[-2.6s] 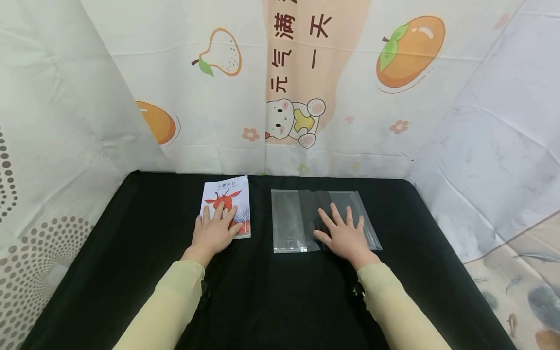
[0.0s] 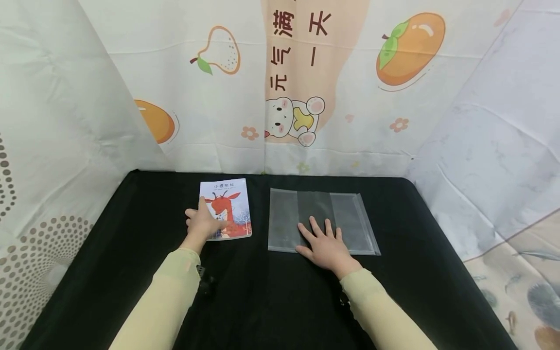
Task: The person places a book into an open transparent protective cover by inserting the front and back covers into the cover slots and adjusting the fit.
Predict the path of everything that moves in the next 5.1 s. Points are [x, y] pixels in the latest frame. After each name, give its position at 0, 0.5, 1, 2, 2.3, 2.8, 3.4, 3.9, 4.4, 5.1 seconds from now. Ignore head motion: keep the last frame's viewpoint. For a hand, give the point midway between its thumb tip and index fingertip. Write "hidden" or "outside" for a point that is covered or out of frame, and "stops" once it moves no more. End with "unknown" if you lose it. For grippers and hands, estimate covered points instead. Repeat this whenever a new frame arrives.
book with red deer illustration: [225, 209] [224, 210] [225, 210] [227, 204] [229, 202] [235, 199] [240, 197] [245, 196] [247, 195] [252, 194]
transparent plastic book cover: [320, 222] [320, 222] hidden hidden [316, 225] [315, 227] [311, 229] [306, 230] stops
left hand: [216, 211] [210, 219] [209, 213] [212, 201] [214, 198] [219, 196] [224, 195] [229, 193] [232, 192] [237, 191]

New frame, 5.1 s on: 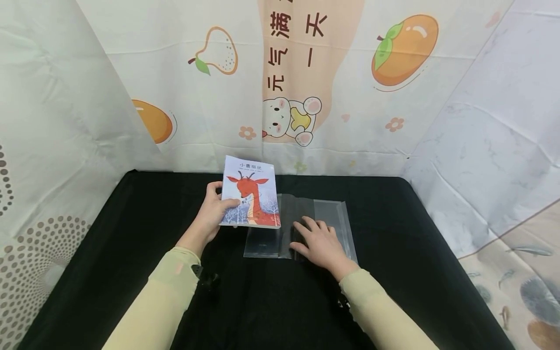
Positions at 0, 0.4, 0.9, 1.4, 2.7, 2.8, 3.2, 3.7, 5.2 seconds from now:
book with red deer illustration: [250, 193] [252, 194] [256, 195] [261, 197] [283, 204] [285, 205] [291, 210] [294, 215] [294, 223]
left hand: [235, 190] [237, 191] [241, 192] [246, 193] [271, 201] [273, 201] [278, 205] [281, 210] [280, 226]
right hand: [298, 235] [315, 232] [334, 232] [345, 236] unknown

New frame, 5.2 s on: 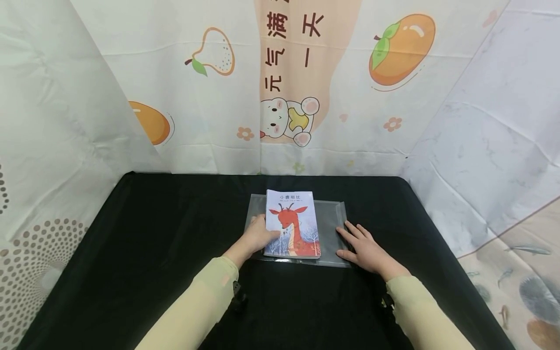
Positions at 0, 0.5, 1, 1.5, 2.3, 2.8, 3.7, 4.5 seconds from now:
left hand: [279, 227] [277, 232] [268, 234] [262, 234] unknown
right hand: [344, 241] [344, 241] [344, 241] [345, 236] [307, 230] [297, 242] [296, 245] [299, 246]

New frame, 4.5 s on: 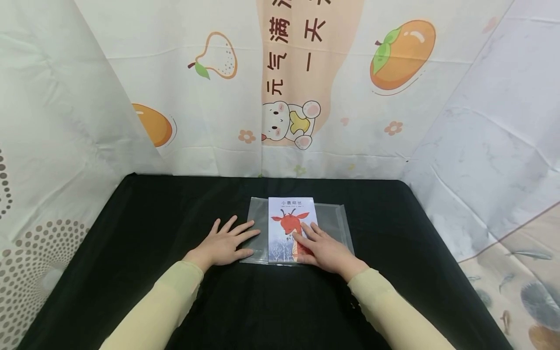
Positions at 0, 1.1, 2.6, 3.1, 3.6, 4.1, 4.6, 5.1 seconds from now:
book with red deer illustration: [293, 229] [297, 231] [304, 237] [309, 237] [312, 237] hidden hidden hidden
right hand: [300, 249] [307, 251] [317, 255] [323, 257] [326, 257] unknown

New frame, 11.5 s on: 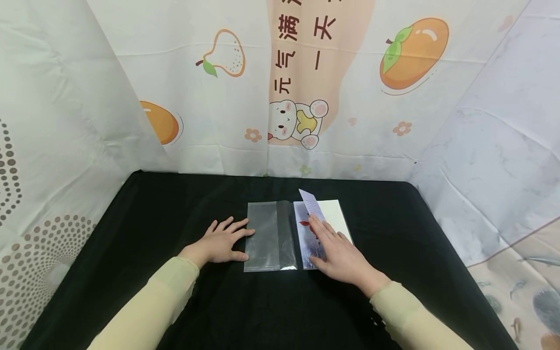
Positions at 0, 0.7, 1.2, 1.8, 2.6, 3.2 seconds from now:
right hand: [316, 240] [314, 239] [306, 245] [304, 240] [301, 243] [299, 245]

